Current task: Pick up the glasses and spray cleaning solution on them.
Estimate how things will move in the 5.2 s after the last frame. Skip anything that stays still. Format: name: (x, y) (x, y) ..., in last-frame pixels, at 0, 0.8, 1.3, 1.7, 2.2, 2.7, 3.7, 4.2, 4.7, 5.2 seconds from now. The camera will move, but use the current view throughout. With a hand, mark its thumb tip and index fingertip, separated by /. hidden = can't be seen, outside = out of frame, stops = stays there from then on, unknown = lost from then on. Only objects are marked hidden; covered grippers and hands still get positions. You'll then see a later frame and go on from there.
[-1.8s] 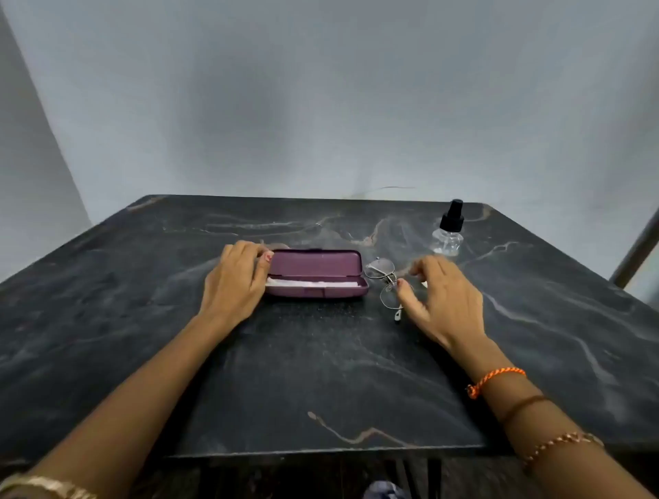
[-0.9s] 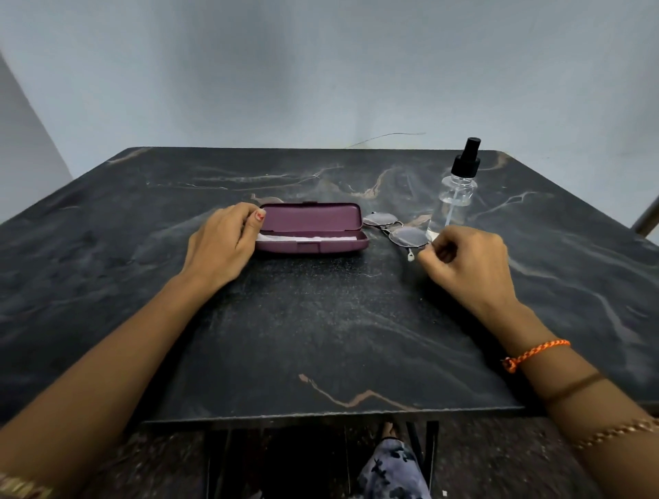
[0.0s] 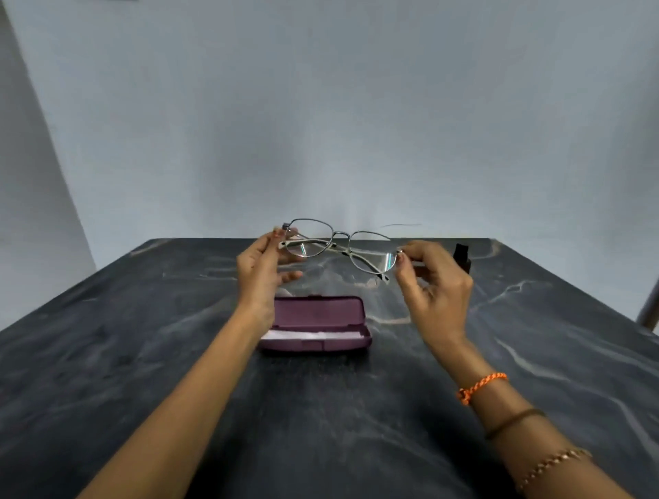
metal-framed glasses: (340, 244) (348, 250) (368, 240) (363, 237) (386, 251) (407, 253) (397, 242) (405, 250) (406, 250) (400, 245)
clear spray bottle with black nozzle: (460, 276) (460, 276) (460, 276) (460, 276) (460, 276) (460, 276) (425, 291) (428, 292) (431, 292) (457, 289)
left hand: (281, 231)/(295, 231) (291, 246)/(301, 243) (311, 233)/(309, 232) (303, 232)/(304, 223) (327, 250)/(326, 230) (352, 255)/(351, 241) (351, 243)/(351, 234) (357, 246)/(359, 239) (357, 246)/(359, 238) (351, 241)/(352, 232)
right hand: (403, 254)/(399, 258) (404, 253)/(400, 248) (426, 239)/(426, 238) (426, 240)/(416, 237) (445, 241)/(439, 234) (456, 242)/(461, 225) (409, 279)/(423, 231) (406, 279)/(421, 235) (410, 280)/(424, 238) (444, 274)/(468, 227)

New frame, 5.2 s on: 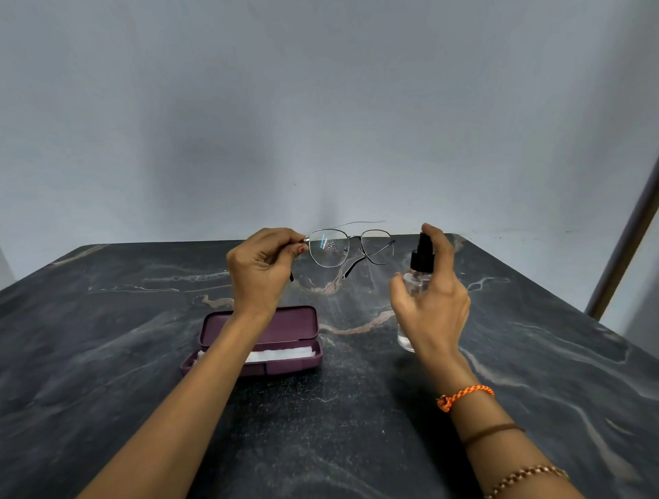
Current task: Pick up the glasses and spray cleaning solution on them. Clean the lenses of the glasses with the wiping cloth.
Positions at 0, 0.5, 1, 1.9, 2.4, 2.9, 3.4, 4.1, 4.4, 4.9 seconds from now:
metal-framed glasses: (353, 247) (351, 246) (350, 247) (225, 225) (197, 229) (206, 236) (220, 248) (240, 235) (263, 253) (287, 256)
white wiping cloth: (268, 355) (268, 355) (268, 355) (268, 355) (268, 355) (258, 357) (271, 342) (339, 260) (348, 248) (365, 245)
clear spray bottle with black nozzle: (415, 293) (416, 292) (410, 298) (391, 302) stops
left hand: (299, 245)/(299, 234) (296, 243)/(296, 232) (291, 244)/(293, 229) (161, 221)/(157, 211) (133, 238)/(126, 227) (136, 243)/(128, 230) (146, 248)/(135, 232) (179, 247)/(163, 228) (201, 253)/(187, 234) (230, 264)/(222, 248)
right hand: (400, 278)/(424, 226) (398, 276)/(434, 226) (387, 284)/(430, 242) (315, 290)/(322, 271) (284, 353)/(303, 345) (286, 346)/(300, 353) (277, 325)/(286, 331) (341, 251)/(341, 244) (357, 238)/(355, 230) (384, 238)/(363, 230)

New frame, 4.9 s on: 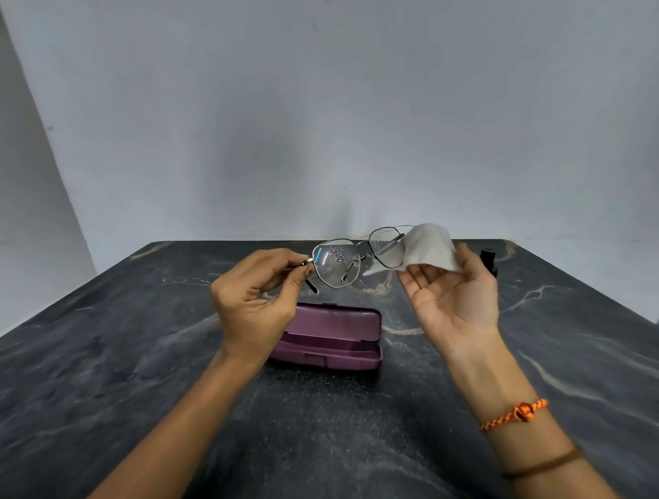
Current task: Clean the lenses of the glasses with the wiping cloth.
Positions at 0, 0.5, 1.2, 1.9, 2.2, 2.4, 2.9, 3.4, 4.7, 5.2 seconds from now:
metal-framed glasses: (361, 255) (375, 263) (386, 274) (387, 274) (395, 273) (392, 274) (391, 278) (380, 276) (375, 266) (366, 266)
white wiping cloth: (424, 248) (413, 245) (410, 264) (411, 261) (418, 258) (421, 258) (422, 259) (413, 267) (416, 268) (422, 268)
left hand: (308, 261)/(303, 246) (322, 270)/(321, 266) (326, 280)/(327, 273) (328, 283)/(330, 281) (333, 287)/(334, 287) (327, 284)/(330, 282) (329, 287)/(332, 285) (313, 277)/(320, 275) (307, 273)/(312, 269) (295, 263)/(299, 261)
right hand: (450, 241)/(428, 233) (424, 242)/(425, 240) (410, 246)/(408, 247) (408, 249)/(410, 239) (415, 251)/(423, 241) (425, 241)/(422, 242) (433, 245)/(430, 252) (411, 256)/(409, 244) (412, 256)/(409, 249) (418, 249)/(415, 249)

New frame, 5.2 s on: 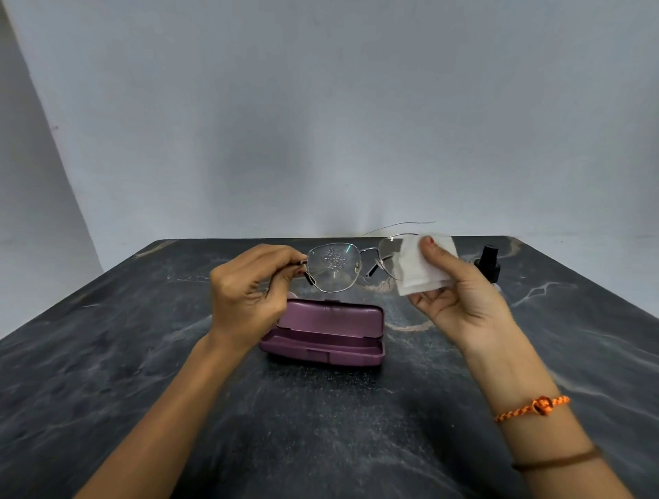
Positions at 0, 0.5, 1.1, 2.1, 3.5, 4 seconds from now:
metal-framed glasses: (368, 262) (378, 271) (383, 264) (381, 267) (383, 265) (378, 267)
white wiping cloth: (424, 264) (409, 265) (426, 258) (420, 271) (420, 251) (419, 270)
left hand: (297, 260)/(302, 257) (309, 276)/(314, 273) (312, 271)/(317, 271) (309, 271)/(314, 269) (314, 273)/(316, 276) (306, 267)/(308, 267)
right hand: (420, 246)/(417, 246) (403, 249)/(406, 243) (427, 240)/(421, 230) (413, 262)/(411, 246) (419, 236)/(417, 234) (412, 264)/(405, 253)

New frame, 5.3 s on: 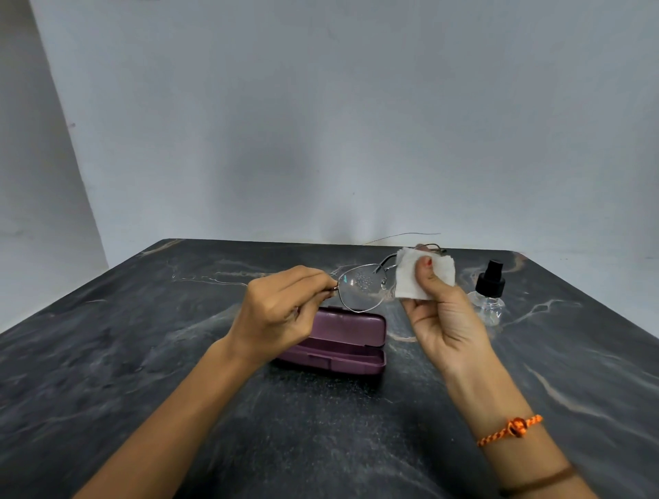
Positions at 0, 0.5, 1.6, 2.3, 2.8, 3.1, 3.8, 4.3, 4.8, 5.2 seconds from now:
metal-framed glasses: (390, 278) (383, 274) (363, 238) (383, 254) (393, 256) (393, 263) (400, 270) (397, 258) (406, 267) (401, 268)
white wiping cloth: (423, 275) (427, 276) (395, 283) (383, 285) (386, 281) (374, 291) (380, 287) (392, 280) (388, 291) (381, 288)
left hand: (327, 283)/(328, 284) (309, 273)/(313, 275) (313, 272)/(317, 270) (341, 297)/(345, 291) (342, 299)/(354, 308) (321, 291)/(338, 296) (326, 291)/(341, 294) (341, 290)/(351, 285) (346, 286)/(351, 281) (337, 292)/(349, 287)
right hand: (412, 258)/(419, 251) (421, 261)/(409, 261) (422, 258)/(396, 258) (389, 265)/(370, 263) (388, 270)/(377, 264) (363, 285)/(358, 272) (372, 282)/(366, 265) (389, 269)/(379, 261) (383, 283)/(375, 262) (372, 285)/(365, 263)

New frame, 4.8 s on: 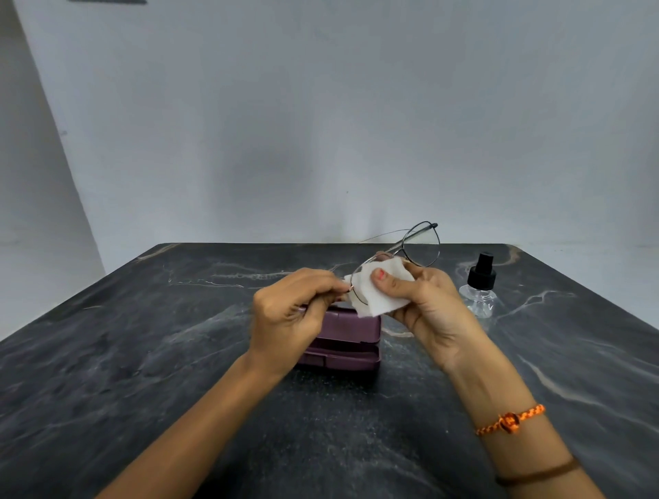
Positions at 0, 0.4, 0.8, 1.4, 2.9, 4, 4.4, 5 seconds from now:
metal-framed glasses: (396, 262) (392, 264) (389, 246) (392, 256) (393, 252) (333, 234) (338, 255) (339, 259)
white wiping cloth: (379, 287) (373, 285) (384, 280) (388, 276) (377, 284) (408, 319) (409, 341) (407, 352)
left hand: (338, 284)/(342, 278) (330, 290)/(341, 285) (330, 285)/(339, 278) (332, 276)/(336, 272) (321, 278)/(330, 273) (272, 251)/(263, 229) stops
right hand: (374, 279)/(366, 259) (362, 281)/(357, 260) (377, 275)/(378, 247) (379, 266)/(386, 239) (361, 280)/(363, 255) (400, 306)/(397, 298) (411, 323)/(415, 305) (396, 285)/(391, 293)

